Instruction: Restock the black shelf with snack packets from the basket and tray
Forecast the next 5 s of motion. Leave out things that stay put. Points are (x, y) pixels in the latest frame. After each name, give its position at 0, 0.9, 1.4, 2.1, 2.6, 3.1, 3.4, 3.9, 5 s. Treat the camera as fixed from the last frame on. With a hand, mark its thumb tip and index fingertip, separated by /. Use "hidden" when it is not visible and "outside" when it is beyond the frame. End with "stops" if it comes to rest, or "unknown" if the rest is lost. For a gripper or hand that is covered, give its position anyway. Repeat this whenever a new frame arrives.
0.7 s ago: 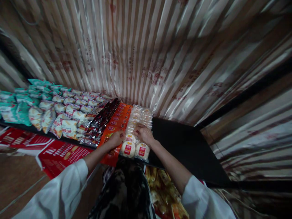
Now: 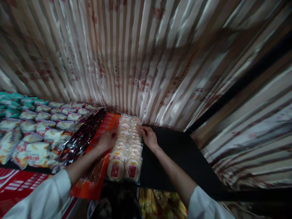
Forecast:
left hand: (116, 136)/(117, 136) (132, 123)/(135, 122) (133, 119)/(135, 119) (133, 118)/(133, 119) (134, 120)/(135, 120) (133, 121)/(133, 121) (133, 120)/(134, 119) (133, 121)/(134, 120) (134, 123)/(134, 123)
right hand: (142, 129)/(140, 129) (140, 118)/(140, 119) (141, 118)/(140, 118) (141, 120)/(142, 122) (140, 117)/(140, 119) (141, 122)/(142, 124) (141, 120)/(141, 122) (141, 125)/(142, 127) (141, 126)/(141, 129)

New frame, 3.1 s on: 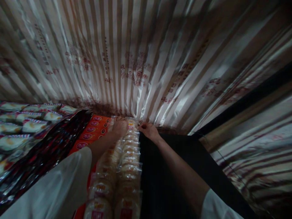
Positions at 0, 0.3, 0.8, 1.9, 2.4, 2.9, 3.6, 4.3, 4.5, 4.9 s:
left hand: (127, 126)/(127, 126) (127, 124)/(128, 123) (126, 125)/(128, 125) (128, 130)/(128, 130) (127, 132)/(127, 134) (126, 137)/(126, 138) (128, 144)/(126, 144) (126, 143)/(126, 143) (127, 144)/(127, 144) (126, 148)/(125, 148)
right hand: (137, 127)/(139, 129) (137, 124)/(138, 126) (137, 131)/(139, 134) (138, 132)/(138, 136) (136, 140)/(138, 144) (138, 139)/(139, 142) (136, 141)/(137, 145) (136, 153)/(137, 156) (136, 149)/(137, 153) (137, 153)/(139, 158)

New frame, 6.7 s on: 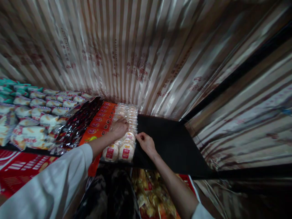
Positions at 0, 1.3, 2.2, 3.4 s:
left hand: (129, 130)/(127, 129) (129, 133)/(127, 133) (117, 160)/(120, 154) (122, 199)/(129, 193)
right hand: (136, 134)/(138, 139) (134, 141)/(137, 147) (131, 151)/(130, 147) (161, 211)/(163, 196)

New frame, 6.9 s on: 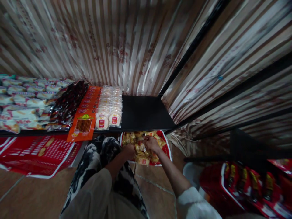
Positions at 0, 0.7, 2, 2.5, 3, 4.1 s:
clear packet of round white rice crackers with red label: (143, 146) (138, 148) (116, 122) stops
left hand: (134, 152)/(135, 152) (137, 144)/(136, 142) (108, 132)/(110, 127) (107, 133)/(109, 126) (108, 132)/(111, 124) (111, 132)/(113, 123)
right hand: (143, 141)/(143, 140) (143, 142)/(142, 140) (121, 121)/(120, 117) (116, 123)/(121, 115) (116, 123)/(121, 115) (110, 103)/(110, 97)

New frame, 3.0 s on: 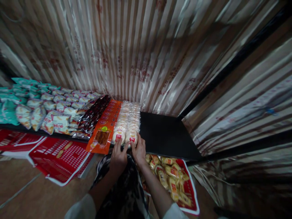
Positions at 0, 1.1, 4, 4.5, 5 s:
right hand: (133, 141)/(138, 134) (128, 120)/(129, 114) (131, 103)/(132, 103) (137, 101)/(138, 101) (145, 109)/(141, 108)

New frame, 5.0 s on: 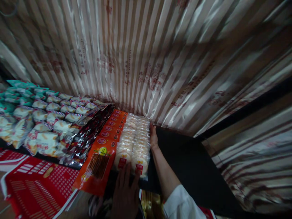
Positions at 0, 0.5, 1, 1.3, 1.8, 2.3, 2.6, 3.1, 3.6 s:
left hand: (137, 184)/(140, 170) (138, 182)/(138, 168) (135, 183)/(137, 169) (133, 183)/(136, 168) (131, 201)/(135, 185) outside outside outside outside
right hand: (155, 126)/(149, 123) (154, 126)/(147, 121) (154, 125)/(148, 121) (151, 124)/(145, 122) (175, 148)/(168, 143) outside outside outside outside

